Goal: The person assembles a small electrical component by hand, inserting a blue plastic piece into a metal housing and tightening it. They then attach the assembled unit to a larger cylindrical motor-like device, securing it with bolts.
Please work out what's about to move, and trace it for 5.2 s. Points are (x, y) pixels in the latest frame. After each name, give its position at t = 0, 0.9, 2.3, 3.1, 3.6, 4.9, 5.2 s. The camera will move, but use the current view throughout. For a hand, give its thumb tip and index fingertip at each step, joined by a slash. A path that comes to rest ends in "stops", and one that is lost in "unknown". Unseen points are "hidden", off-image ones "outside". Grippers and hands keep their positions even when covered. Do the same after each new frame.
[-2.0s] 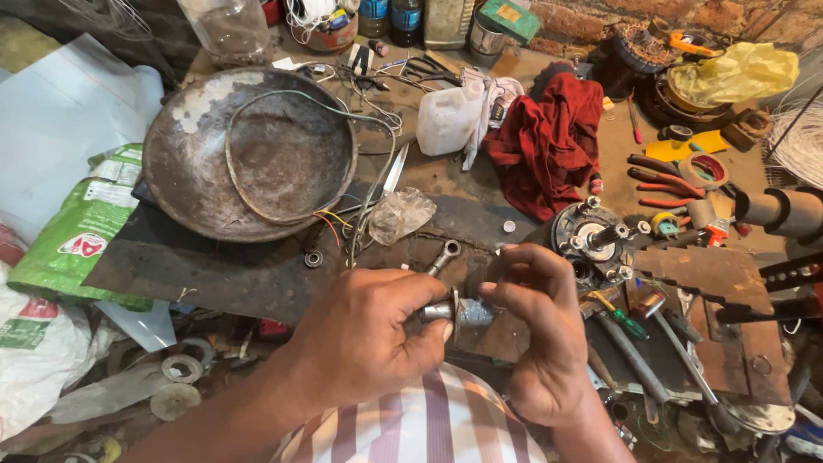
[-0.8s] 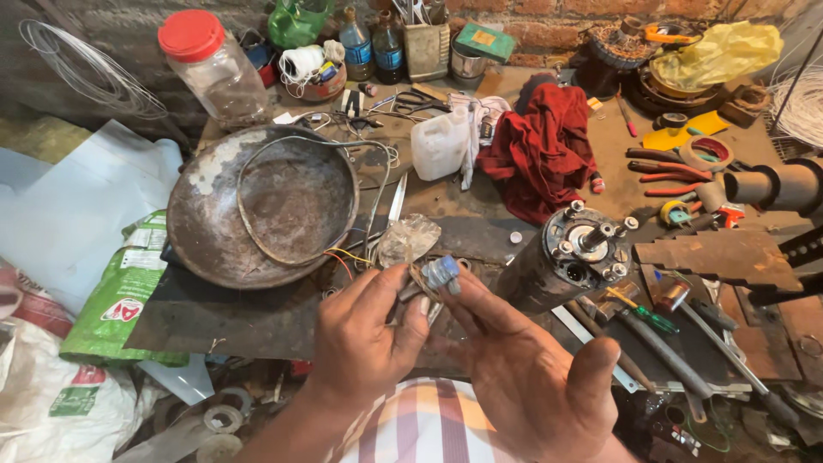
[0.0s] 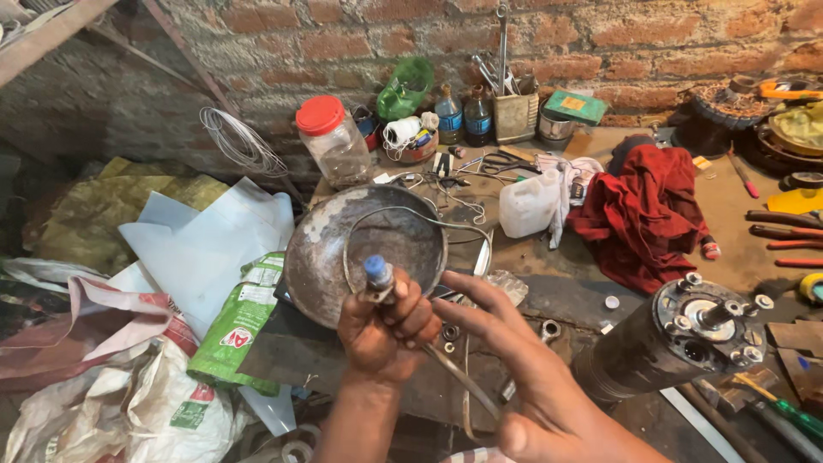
grey cable with blue-tipped metal connector: (378, 283) (412, 278) (429, 285) (474, 297) (483, 302) outside outside
left hand: (366, 290)/(398, 294) (394, 288)/(424, 284) (408, 297)/(434, 300) (459, 315)/(476, 303) (466, 326)/(484, 308) outside outside
right hand: (518, 425)/(442, 309) (427, 381)/(427, 282) (453, 398)/(451, 279) (490, 401)/(497, 308) (509, 431)/(503, 334) outside/(624, 375) outside/(641, 387)

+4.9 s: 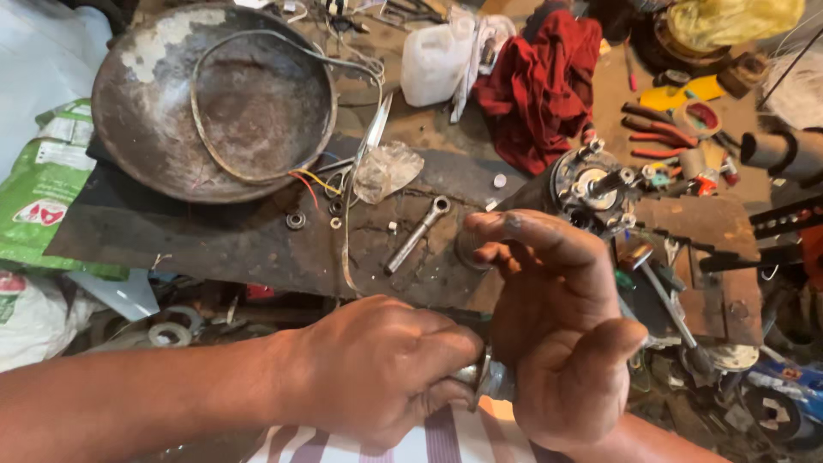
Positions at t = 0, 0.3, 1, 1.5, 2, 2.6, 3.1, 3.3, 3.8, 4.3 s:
grey cable with blue-tipped metal connector: (484, 374) (490, 395) (492, 332) (318, 95) (362, 108) (399, 115) (416, 150) (452, 156) (556, 209) (620, 216)
left hand: (458, 403)/(458, 364) (462, 433)/(458, 393) (468, 357)/(468, 336) (289, 132)/(355, 147) (347, 144)/(376, 154) (388, 154)/(416, 164) (412, 184)/(428, 161) (442, 187)/(437, 159) (531, 229)/(540, 193) (571, 237)/(567, 205)
right hand: (644, 337)/(525, 240) (638, 355)/(539, 251) (780, 189)/(581, 141) (491, 262)/(409, 120) (367, 276)/(390, 113) (389, 250)/(412, 133) (448, 272)/(483, 197) (501, 303)/(530, 250) (556, 315)/(577, 269) (606, 279)/(651, 228)

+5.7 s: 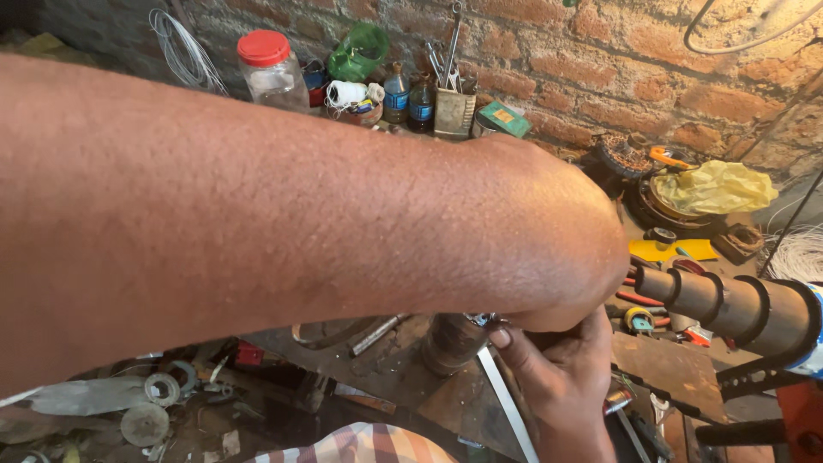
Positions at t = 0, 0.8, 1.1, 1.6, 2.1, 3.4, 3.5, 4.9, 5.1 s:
grey cable with blue-tipped metal connector: hidden (519, 332) (481, 333) (458, 298) (333, 149) (354, 156) (356, 157) (334, 151) (336, 153)
left hand: (518, 314)/(499, 281) (504, 324)/(464, 291) (458, 320)/(456, 307) (428, 274)/(447, 270) (455, 295)/(448, 286) (464, 299)/(468, 293) (464, 305)/(470, 299) (461, 286)/(469, 279) (460, 308)/(447, 266)
right hand: (499, 329)/(539, 273) (563, 381)/(571, 297) (540, 392)/(540, 317) (487, 390)/(485, 336) (549, 356)/(556, 310) (564, 440)/(585, 406) (559, 435)/(578, 400) (486, 321)/(490, 299) (477, 312)/(485, 304)

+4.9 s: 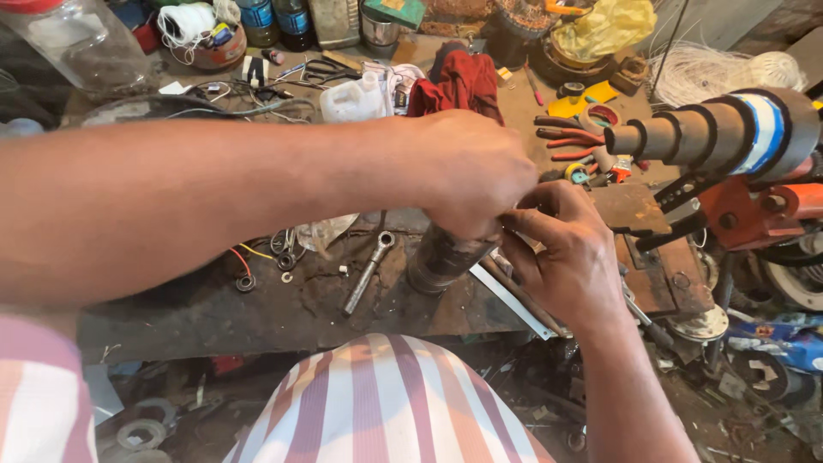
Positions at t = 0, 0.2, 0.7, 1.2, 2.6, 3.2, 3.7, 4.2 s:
grey cable with blue-tipped metal connector: (257, 109) (262, 111) (252, 104) (393, 207) (260, 98) (306, 102) (372, 94) (423, 114)
left hand: (467, 212)/(469, 202) (478, 235)/(441, 197) (500, 217)/(497, 202) (519, 203)/(511, 188) (484, 218)/(486, 213) (482, 225)/(474, 216) (454, 240)/(445, 235) (433, 251)/(426, 244)
right hand: (501, 236)/(501, 214) (492, 231)/(498, 221) (511, 233)/(513, 213) (499, 225)/(498, 201) (506, 235)/(504, 213) (517, 244)/(512, 215) (516, 161)/(494, 131) (490, 166)/(468, 134)

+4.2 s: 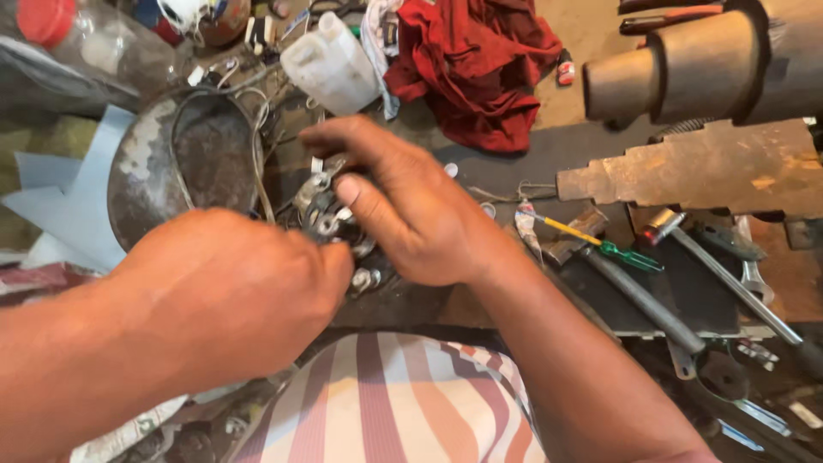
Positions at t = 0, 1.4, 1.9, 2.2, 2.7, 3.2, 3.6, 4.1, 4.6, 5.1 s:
grey cable with blue-tipped metal connector: (264, 109) (347, 265) (361, 248) (369, 264) (366, 259) (346, 262) (370, 253) (391, 245) (385, 247) (384, 241)
left hand: (298, 297)/(290, 287) (330, 292)/(324, 260) (321, 262)/(333, 260) (327, 285)/(335, 263) (318, 279)/(337, 260) (324, 268)/(323, 237) (344, 254)/(349, 230) (349, 273)/(349, 215) (331, 223)/(341, 192) (324, 217)/(322, 189)
right hand: (344, 182)/(314, 133) (375, 285)/(381, 252) (380, 261)/(392, 235) (406, 303)/(382, 272) (386, 290)/(368, 275) (375, 284)/(377, 259) (394, 271)/(405, 239) (424, 284)/(436, 229) (425, 281)/(428, 242) (425, 272)/(432, 235)

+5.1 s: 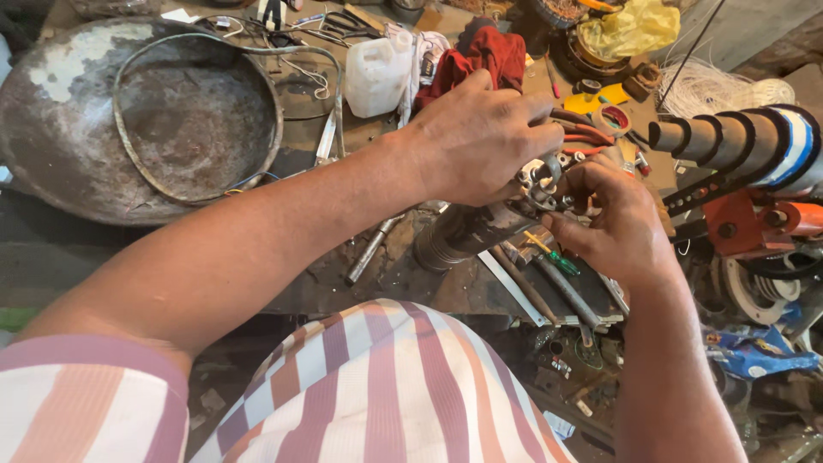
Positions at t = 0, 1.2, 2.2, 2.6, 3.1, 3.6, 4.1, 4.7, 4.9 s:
left hand: (520, 164)/(535, 143) (560, 194)/(546, 172) (545, 184)/(552, 167) (536, 188)/(540, 174) (541, 189)/(546, 179) (525, 198)/(521, 182) (548, 165)/(542, 155) (520, 180)/(519, 171) (522, 185)/(518, 179)
right hand: (550, 221)/(566, 195) (550, 213)/(553, 176) (545, 210)/(552, 187) (545, 215)/(550, 190) (542, 210)/(550, 186) (544, 217)/(549, 192) (565, 211)/(576, 179) (582, 238)/(591, 201) (581, 240)/(589, 206)

